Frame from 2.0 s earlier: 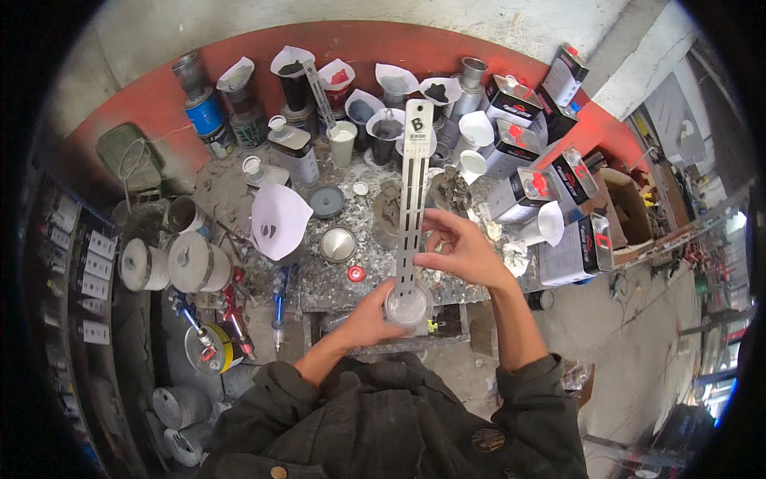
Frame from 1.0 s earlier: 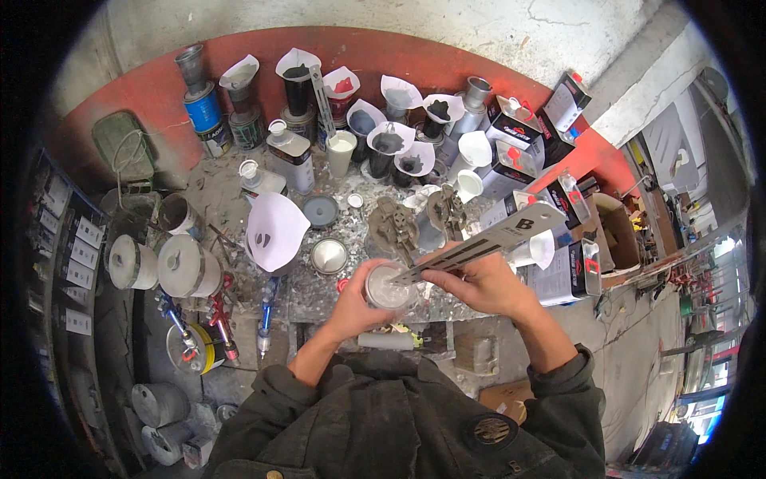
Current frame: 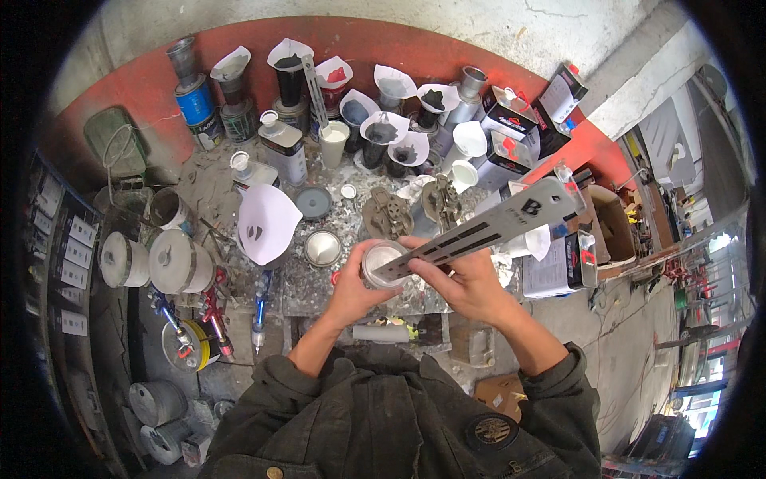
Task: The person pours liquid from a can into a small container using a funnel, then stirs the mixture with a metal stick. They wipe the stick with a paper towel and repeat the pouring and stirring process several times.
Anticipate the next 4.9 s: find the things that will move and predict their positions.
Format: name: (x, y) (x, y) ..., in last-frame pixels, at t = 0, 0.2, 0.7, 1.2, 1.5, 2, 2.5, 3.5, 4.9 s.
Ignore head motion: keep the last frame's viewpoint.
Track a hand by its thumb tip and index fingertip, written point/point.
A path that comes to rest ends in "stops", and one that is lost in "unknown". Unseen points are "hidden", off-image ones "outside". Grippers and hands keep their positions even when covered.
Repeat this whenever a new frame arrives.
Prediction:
clear plastic mixing cup: (385, 265) (386, 268) (386, 269) (387, 268) (389, 273) (393, 271) (394, 269) (397, 269) (403, 279)
slotted metal mixing stick marked B: (473, 236) (485, 225) (481, 240) (470, 242) (494, 226) (490, 239) (481, 238) (503, 217) (494, 244)
left hand: (400, 292)/(383, 243) (401, 292)/(382, 243) (402, 295)/(383, 246) (403, 295)/(383, 245) (404, 296)/(385, 248) (406, 297)/(388, 248) (408, 294)/(390, 245) (411, 296)/(397, 245) (416, 305)/(402, 255)
right hand: (415, 264)/(406, 239) (427, 249)/(416, 223) (418, 266)/(408, 240) (419, 269)/(409, 244) (435, 251)/(427, 223) (430, 263)/(423, 236) (428, 266)/(419, 242) (447, 247)/(441, 217) (440, 275)/(434, 250)

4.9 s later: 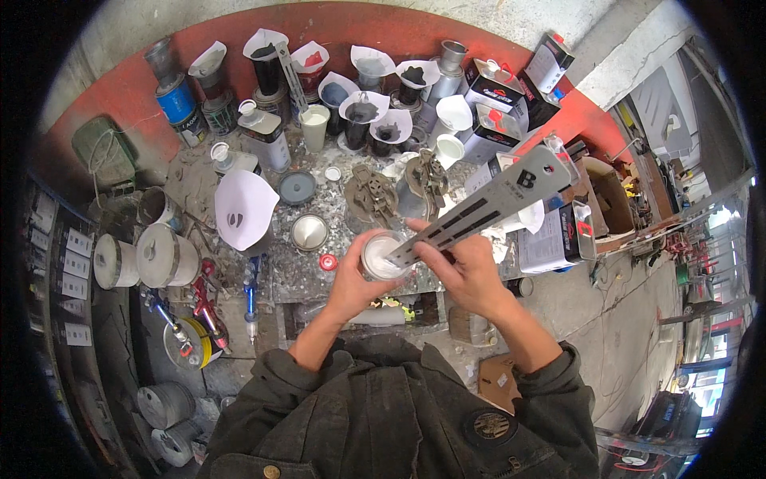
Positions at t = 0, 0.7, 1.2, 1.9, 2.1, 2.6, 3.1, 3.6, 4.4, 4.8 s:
clear plastic mixing cup: (387, 256) (368, 265) (231, 189) (192, 191) (193, 195) (200, 206) (190, 191) (201, 191) (444, 237) (478, 258)
slotted metal mixing stick marked B: (475, 212) (458, 210) (380, 56) (315, 147) (301, 156) (317, 145) (330, 64) (189, 88) (457, 123) (497, 154)
left hand: (402, 283)/(384, 232) (385, 290)/(363, 236) (253, 217)/(229, 162) (211, 211)/(191, 166) (212, 215)/(191, 171) (209, 227)/(190, 179) (207, 207)/(189, 168) (226, 205)/(196, 162) (466, 261)/(432, 208) (495, 277)/(467, 233)
right hand: (420, 248)/(412, 222) (397, 256)/(385, 226) (370, 46)/(362, 27) (277, 174)/(276, 156) (267, 184)/(263, 164) (275, 177)/(273, 155) (306, 61)/(304, 43) (210, 115)/(221, 83) (551, 268)/(584, 268) (560, 247)/(590, 253)

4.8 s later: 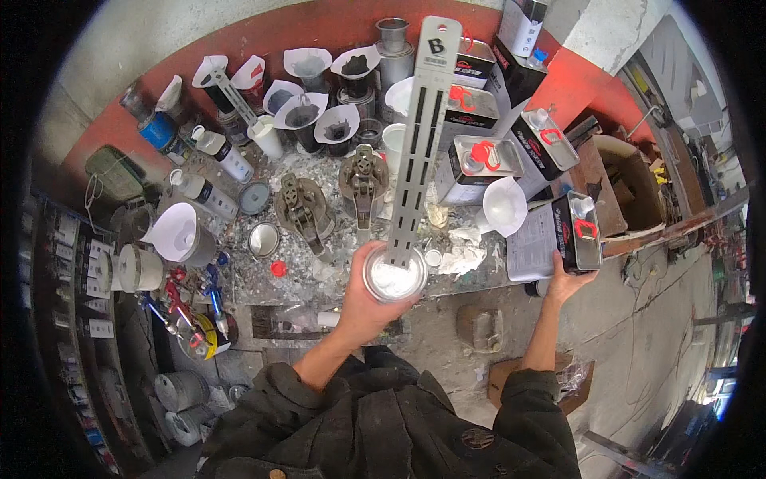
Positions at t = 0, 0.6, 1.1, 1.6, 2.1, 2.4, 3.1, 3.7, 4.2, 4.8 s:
clear plastic mixing cup: (395, 274) (442, 281) (467, 303) (464, 306) (462, 310) (461, 310) (461, 309) (437, 292) (348, 294) (327, 285)
slotted metal mixing stick marked B: (420, 141) (479, 178) (515, 213) (520, 225) (520, 230) (520, 231) (518, 224) (461, 163) (303, 145) (341, 134)
open rectangular metal can with red handle: (555, 238) (561, 322) (515, 361) (505, 358) (503, 361) (504, 361) (506, 362) (534, 337) (558, 244) (527, 245)
left hand: (417, 298)/(383, 243) (452, 303)/(437, 254) (475, 322)/(461, 279) (469, 322)/(456, 281) (467, 326)/(455, 285) (467, 326)/(454, 285) (467, 325)/(455, 284) (450, 316)/(426, 261) (377, 316)/(329, 261) (348, 316)/(317, 250)
right hand: (555, 252)/(597, 259) (560, 348)/(617, 320) (515, 392)/(574, 340) (512, 389)/(567, 323) (512, 388)/(564, 319) (513, 388)/(564, 319) (514, 388)/(566, 319) (534, 363)/(594, 331) (554, 259)/(602, 267) (532, 262)/(549, 243)

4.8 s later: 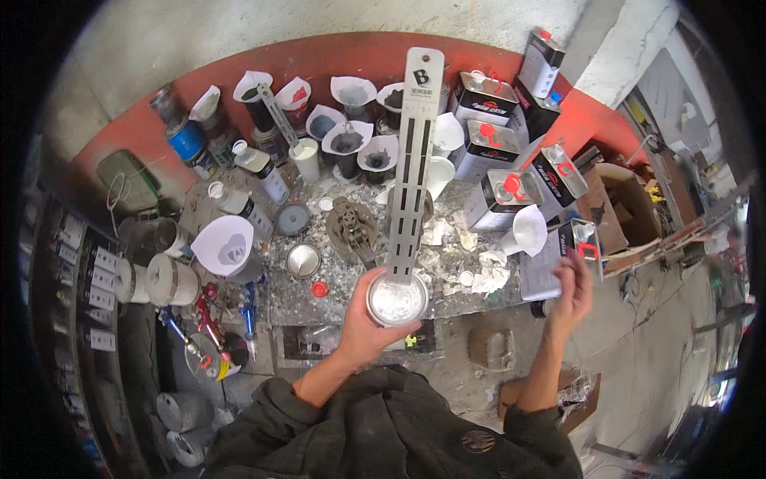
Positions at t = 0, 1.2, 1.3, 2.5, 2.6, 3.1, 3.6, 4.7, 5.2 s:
clear plastic mixing cup: (397, 299) (309, 283) (310, 285) (324, 277) (325, 277) (322, 280) (313, 276) hidden (377, 255)
slotted metal mixing stick marked B: (413, 165) (341, 203) (342, 201) (372, 196) (374, 211) (385, 186) (284, 158) hidden (406, 135)
left hand: (418, 327)/(386, 269) (330, 313)/(312, 254) (331, 313)/(312, 254) (344, 305)/(322, 249) (347, 306)/(325, 249) (340, 309)/(318, 256) (330, 300)/(307, 247) (366, 271)/(362, 236) (395, 282)/(380, 228)
right hand: (562, 273)/(573, 257) (300, 278)/(302, 263) (298, 280)/(298, 264) (329, 265)/(318, 238) (325, 277)/(313, 249) (327, 265)/(315, 233) (295, 242)/(323, 233) (356, 235)/(373, 228) (395, 222)/(411, 219)

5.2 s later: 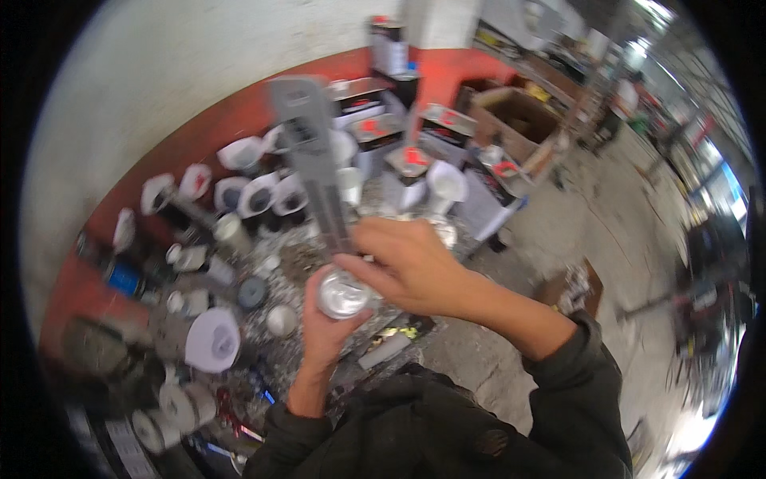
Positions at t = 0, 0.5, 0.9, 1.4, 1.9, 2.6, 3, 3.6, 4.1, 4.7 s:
clear plastic mixing cup: (342, 293) (245, 363) (180, 385) (191, 384) (189, 384) (178, 385) (183, 387) (300, 300) (375, 301) (417, 277)
slotted metal mixing stick marked B: (317, 174) (266, 239) (202, 253) (216, 254) (215, 259) (155, 287) (111, 318) (215, 224) (305, 203) (393, 187)
open rectangular metal can with red handle: (492, 192) (492, 192) (492, 192) (492, 192) (492, 192) (492, 192) (492, 192) (492, 192) (484, 176) (515, 217)
left hand: (371, 311)/(333, 266) (279, 374)/(223, 338) (202, 389)/(163, 367) (209, 390)/(173, 370) (207, 392)/(171, 371) (199, 389)/(162, 372) (190, 393)/(161, 371) (312, 304)/(259, 280) (403, 303)/(348, 284) (437, 287)/(401, 259)
right hand: (343, 264)/(357, 253) (263, 221)/(254, 203) (206, 229)/(202, 224) (212, 246)/(209, 234) (211, 248)/(207, 240) (151, 297)/(150, 290) (136, 342)/(131, 311) (499, 221)/(531, 203) (477, 201)/(518, 184) (522, 232)/(553, 195)

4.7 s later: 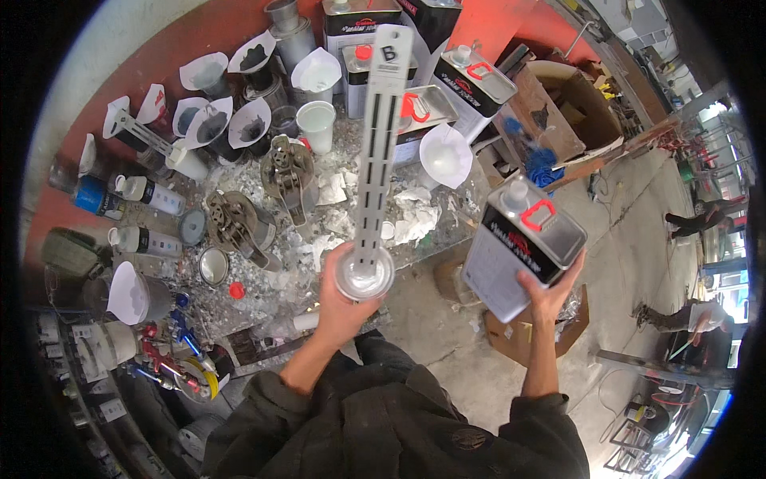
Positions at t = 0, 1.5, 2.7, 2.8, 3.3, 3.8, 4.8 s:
clear plastic mixing cup: (364, 274) (423, 284) (425, 269) (419, 263) (300, 273) (282, 286) (249, 310)
slotted metal mixing stick marked B: (379, 150) (478, 187) (455, 163) (445, 146) (227, 152) (212, 165) (169, 212)
open rectangular metal can with red handle: (523, 248) (490, 325) (502, 312) (505, 303) (521, 184) (499, 165) (506, 168)
left hand: (383, 295)/(353, 244) (436, 299)/(413, 259) (440, 291)/(415, 243) (437, 286)/(408, 235) (319, 285)/(271, 247) (263, 285)/(218, 250) (260, 333)/(231, 270)
right hand: (521, 273)/(580, 243) (508, 362)/(547, 283) (509, 349)/(560, 282) (509, 342)/(563, 283) (503, 207)/(563, 202) (474, 189)/(532, 197) (197, 299)/(214, 262)

